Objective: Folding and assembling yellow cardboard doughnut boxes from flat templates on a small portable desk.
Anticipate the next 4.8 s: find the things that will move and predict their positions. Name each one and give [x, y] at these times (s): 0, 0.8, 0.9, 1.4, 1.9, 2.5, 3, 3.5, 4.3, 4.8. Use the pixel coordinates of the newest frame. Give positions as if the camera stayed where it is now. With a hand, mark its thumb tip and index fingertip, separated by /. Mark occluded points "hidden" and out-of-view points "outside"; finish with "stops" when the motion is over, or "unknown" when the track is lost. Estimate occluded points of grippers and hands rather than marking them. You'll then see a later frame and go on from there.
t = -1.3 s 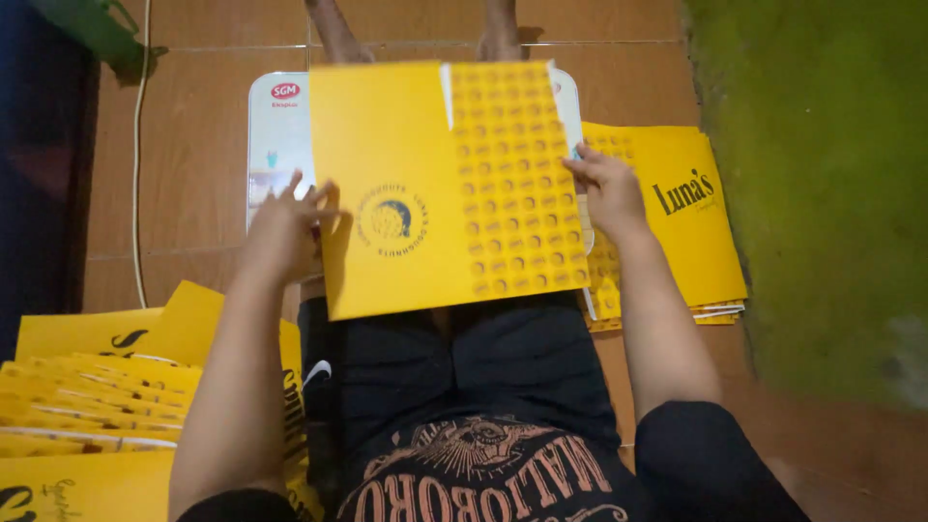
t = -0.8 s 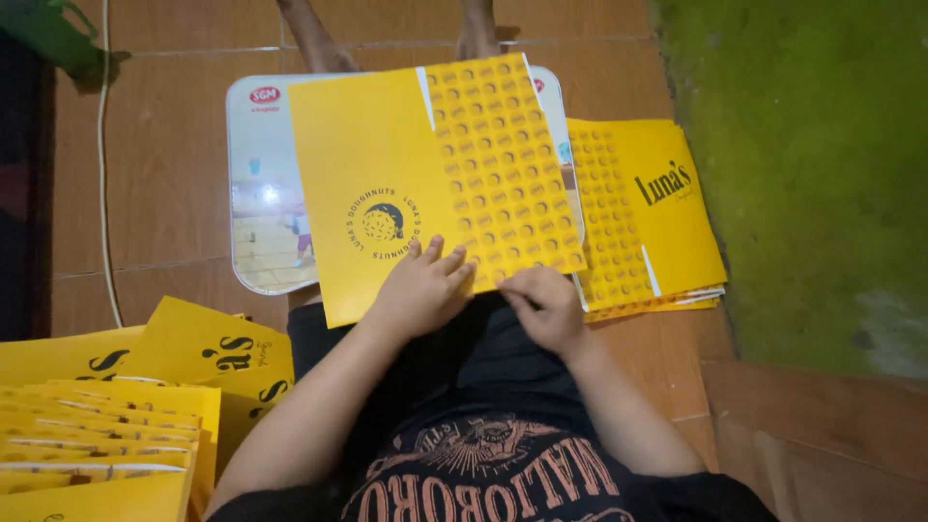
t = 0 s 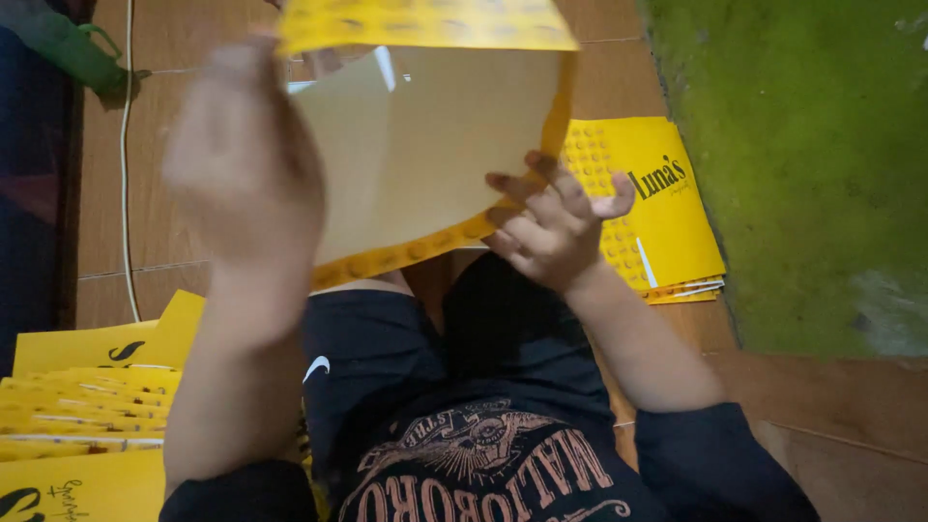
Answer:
yellow cardboard doughnut box: [428, 138] [436, 134] [429, 133] [442, 103] [431, 142] [417, 140] [416, 133] [419, 141] [431, 139] [413, 129]
left hand: [269, 84]/[274, 41] [310, 184]/[335, 120] [315, 171]/[338, 113] [326, 197]/[339, 172] [405, 272]/[398, 227] [462, 231]/[437, 174] [457, 219]/[431, 169] [347, 234]/[328, 195] [349, 230]/[320, 196] [337, 226]/[314, 188]
right hand: [484, 219]/[492, 208] [558, 175]/[581, 183] [528, 194]/[560, 196] [608, 163]/[619, 190] [548, 235]/[552, 223] [464, 119]/[483, 62] [480, 182]/[488, 122] [478, 233]/[490, 176] [279, 93]/[283, 42] [513, 226]/[514, 181]

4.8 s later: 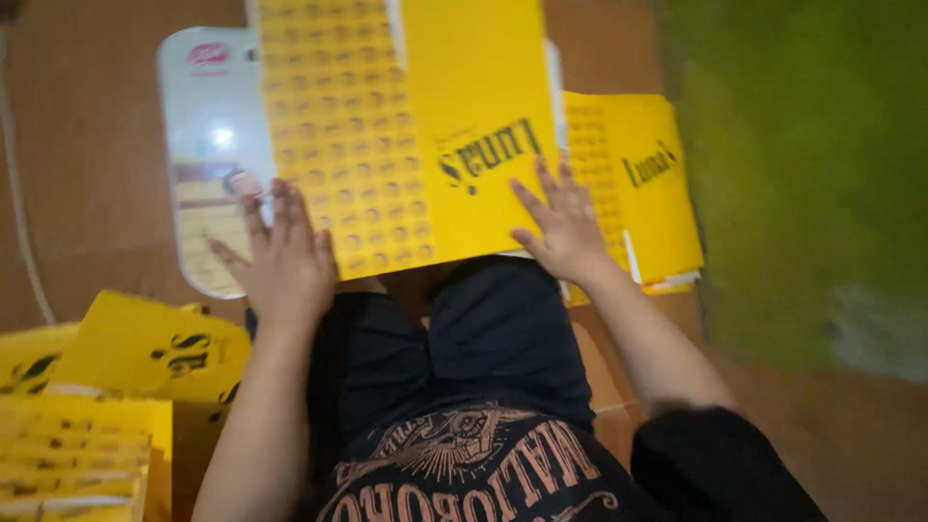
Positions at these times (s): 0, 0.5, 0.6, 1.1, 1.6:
yellow cardboard doughnut box: [410, 128] [429, 132] [435, 124] [472, 146] [561, 223]
left hand: [327, 235]/[300, 191] [344, 261]/[298, 208] [310, 232]/[254, 183] [432, 228]/[325, 89] [500, 247]/[505, 237]
right hand: [515, 235]/[518, 186] [558, 209]/[548, 207] [581, 200]/[575, 195] [605, 204]/[665, 187] [599, 172]/[678, 185]

